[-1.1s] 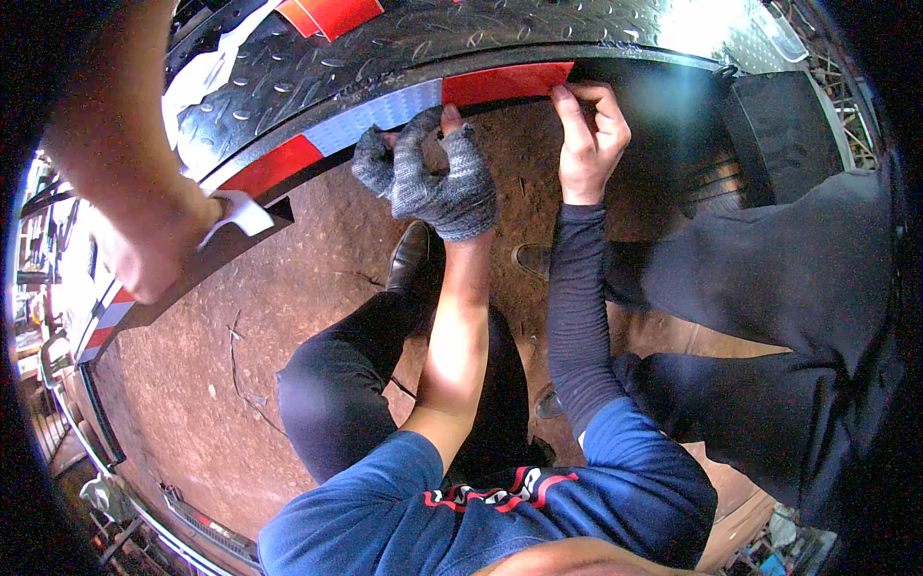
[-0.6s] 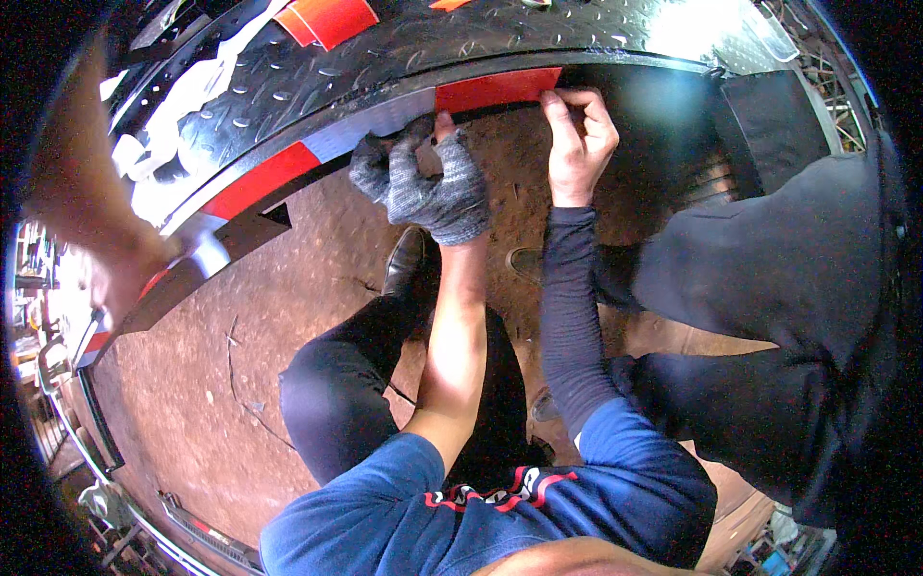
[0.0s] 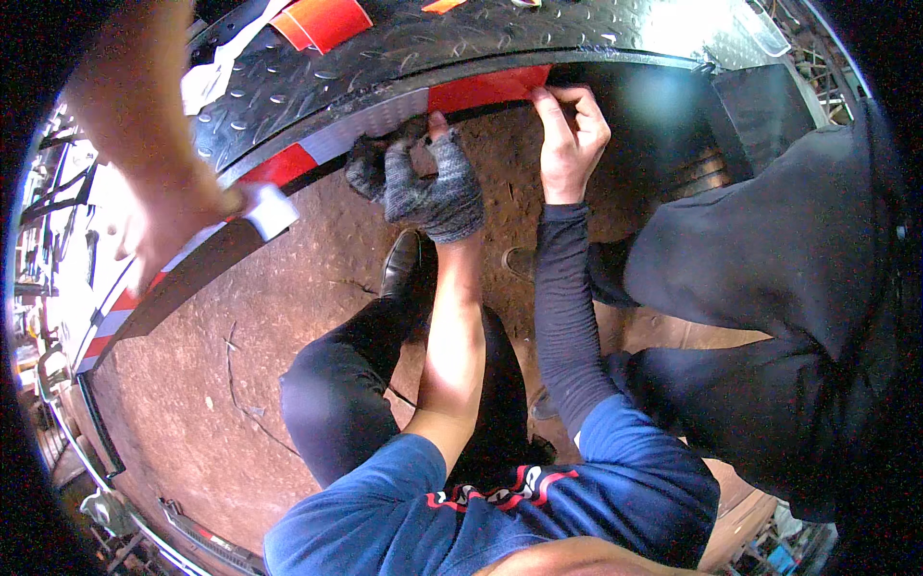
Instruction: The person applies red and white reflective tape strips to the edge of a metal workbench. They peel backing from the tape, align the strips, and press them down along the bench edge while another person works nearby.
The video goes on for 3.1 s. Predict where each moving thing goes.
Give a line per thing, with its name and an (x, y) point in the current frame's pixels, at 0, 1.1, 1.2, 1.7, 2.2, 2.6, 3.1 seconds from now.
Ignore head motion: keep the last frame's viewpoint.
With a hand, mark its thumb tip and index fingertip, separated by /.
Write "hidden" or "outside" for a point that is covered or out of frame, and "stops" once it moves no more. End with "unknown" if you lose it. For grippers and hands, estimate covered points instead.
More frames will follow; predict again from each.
red and white reflective tape strip: (378, 118) (379, 118) (375, 117) (365, 119) (406, 104) (418, 95) (393, 102)
left hand: (438, 119)/(421, 123) (446, 110)/(391, 143) (444, 110)/(385, 148) (420, 132)/(377, 143) (457, 95)/(375, 69) (409, 80)/(375, 65) (447, 85)/(378, 67)
right hand: (537, 93)/(545, 100) (540, 90)/(548, 96) (540, 87)/(547, 92) (538, 107)/(553, 94) (454, 118)/(477, 72) (424, 140)/(447, 80) (456, 140)/(526, 76)

